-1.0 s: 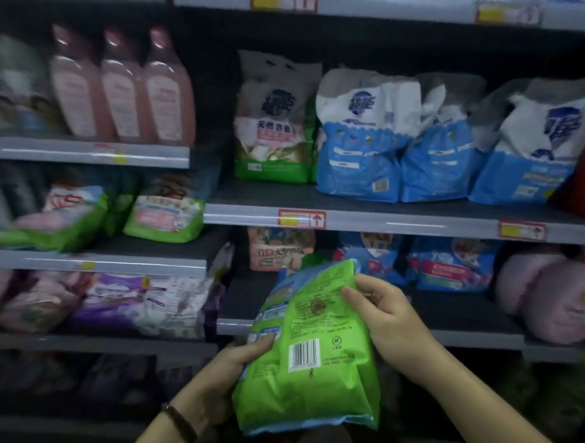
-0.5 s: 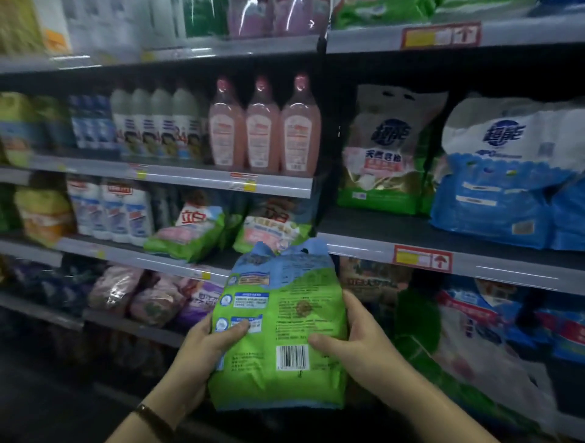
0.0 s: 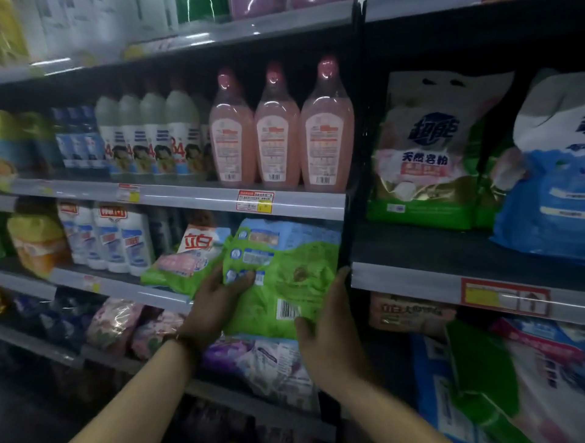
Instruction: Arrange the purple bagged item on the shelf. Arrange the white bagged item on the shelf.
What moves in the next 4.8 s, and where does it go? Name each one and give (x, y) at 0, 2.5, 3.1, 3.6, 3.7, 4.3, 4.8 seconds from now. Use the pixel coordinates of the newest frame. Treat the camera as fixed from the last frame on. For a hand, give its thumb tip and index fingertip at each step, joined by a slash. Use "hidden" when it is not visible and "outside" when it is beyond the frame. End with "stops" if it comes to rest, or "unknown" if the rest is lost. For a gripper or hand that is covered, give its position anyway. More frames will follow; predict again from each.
white and green soap powder bag: (521, 388) (538, 412) outside outside outside (547, 289) (482, 161)
left hand: (253, 276)/(254, 262) outside (534, 403)/(525, 388) outside outside (554, 280)/(486, 268) (471, 121)/(452, 126)
right hand: (298, 313)/(345, 263) outside outside outside outside outside (481, 232)/(518, 154)

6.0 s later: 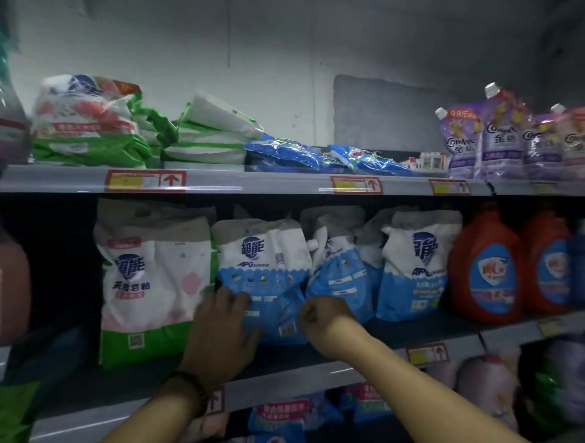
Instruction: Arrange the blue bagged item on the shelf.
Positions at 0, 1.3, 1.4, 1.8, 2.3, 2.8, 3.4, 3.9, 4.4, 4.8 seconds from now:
blue and white spouted detergent pouch: (262, 277) (257, 275) (256, 278) (300, 280) (294, 274) (291, 290) stops
left hand: (257, 331)/(248, 308) (251, 303)/(230, 293) (243, 301)/(227, 293) (306, 319)/(273, 275) (301, 332)/(277, 283) outside outside outside outside outside
right hand: (301, 319)/(301, 324) (262, 271)/(293, 279) (257, 279)/(287, 279) (313, 279)/(324, 286) (312, 299)/(320, 294) outside outside outside outside outside

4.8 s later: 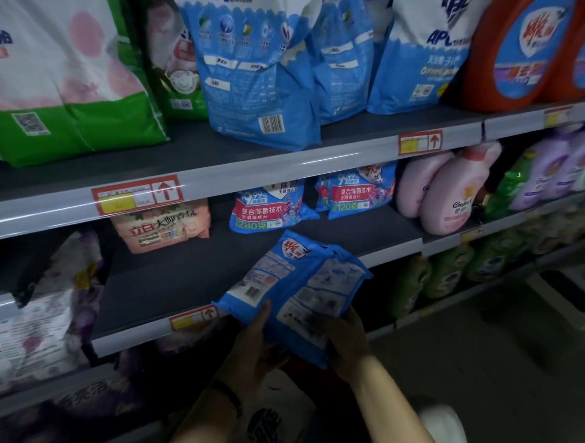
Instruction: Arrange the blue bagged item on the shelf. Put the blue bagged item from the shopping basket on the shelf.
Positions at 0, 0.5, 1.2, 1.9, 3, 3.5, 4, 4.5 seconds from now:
blue detergent powder bag: (294, 294) (340, 292) (372, 211) (370, 181) (373, 198) stops
blue and white spouted detergent pouch: (274, 411) (274, 411) hidden hidden (273, 440) (274, 429) (277, 438) outside
left hand: (276, 300)/(283, 309) (298, 311)/(297, 301) (348, 232)/(351, 224) (353, 227)/(350, 221) outside outside outside outside
right hand: (305, 323)/(313, 298) (367, 312)/(366, 289) (405, 236)/(405, 214) (380, 233)/(384, 220) (298, 435)/(297, 430) (285, 427)/(298, 396) (280, 419)/(283, 402) (288, 425)/(305, 431)

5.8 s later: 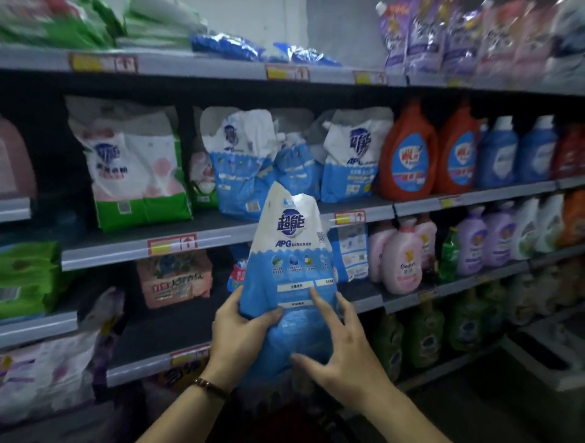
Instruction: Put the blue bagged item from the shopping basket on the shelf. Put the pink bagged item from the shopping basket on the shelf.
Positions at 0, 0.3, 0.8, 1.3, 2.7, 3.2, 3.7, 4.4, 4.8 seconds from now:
blue and white spouted detergent pouch: (288, 283) (322, 192) (344, 133) (345, 156) hidden hidden hidden (323, 179) (323, 179)
pink floral detergent bag: hidden hidden hidden hidden outside outside outside (250, 430) (198, 384)
left hand: (282, 316)/(269, 294) (310, 228)/(302, 211) (332, 162)/(325, 152) (328, 187)/(313, 170) outside outside outside outside/(219, 429) (257, 414)/(214, 382)
right hand: (290, 359)/(312, 287) (319, 253)/(348, 202) (341, 179)/(366, 139) (348, 195)/(357, 164) outside unknown

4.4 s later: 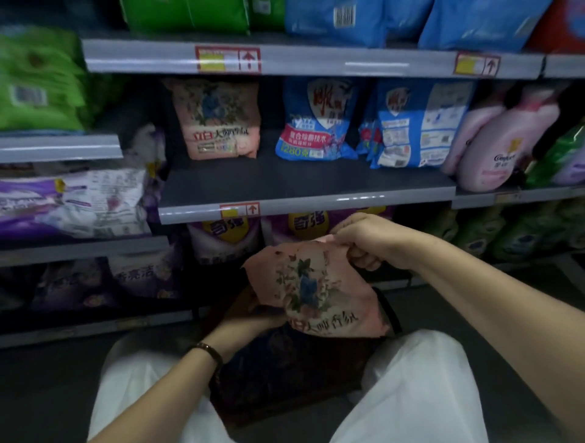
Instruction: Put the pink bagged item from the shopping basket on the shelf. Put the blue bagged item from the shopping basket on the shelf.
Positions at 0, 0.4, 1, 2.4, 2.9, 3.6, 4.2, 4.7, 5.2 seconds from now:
pink floral detergent bag: (315, 288) (276, 235) (238, 194) (222, 134) stops
blue detergent powder bag: (262, 330) (262, 330) (262, 330) (262, 330) (262, 330) (262, 330) (256, 329) (263, 321) (314, 283)
left hand: (291, 318)/(276, 281) (342, 276)/(285, 236) (230, 210)/(229, 199) (228, 190)/(227, 182) (239, 277)/(242, 271) (220, 297)/(227, 293) (229, 293)/(231, 296) (256, 308)/(249, 302) (305, 325)/(309, 301)
right hand: (336, 238)/(349, 243) (289, 184)/(289, 212) (270, 222)/(293, 197) (241, 180)/(244, 171) (267, 264)/(270, 272) (222, 373)/(227, 349) (232, 347)/(244, 354) (274, 298)/(277, 294) (306, 225)/(318, 207)

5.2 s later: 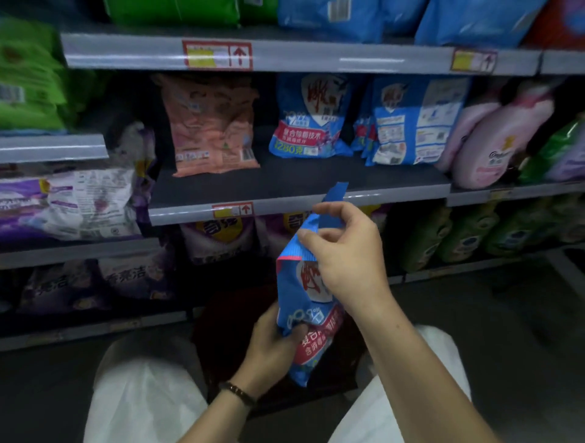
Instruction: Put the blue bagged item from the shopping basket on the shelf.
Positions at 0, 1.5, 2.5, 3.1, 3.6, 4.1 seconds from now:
blue detergent powder bag: (309, 288) (385, 166) (353, 162) (360, 132) (353, 129) (353, 133)
left hand: (300, 328)/(304, 305) (379, 189)/(369, 177) (327, 171)/(322, 178) (335, 175)/(327, 131) (333, 158)/(323, 121) (328, 155)/(322, 126)
right hand: (300, 230)/(312, 211) (425, 206)/(428, 188) (358, 181)/(362, 172) (361, 171)/(381, 131) (364, 162)/(381, 127) (364, 166)/(374, 140)

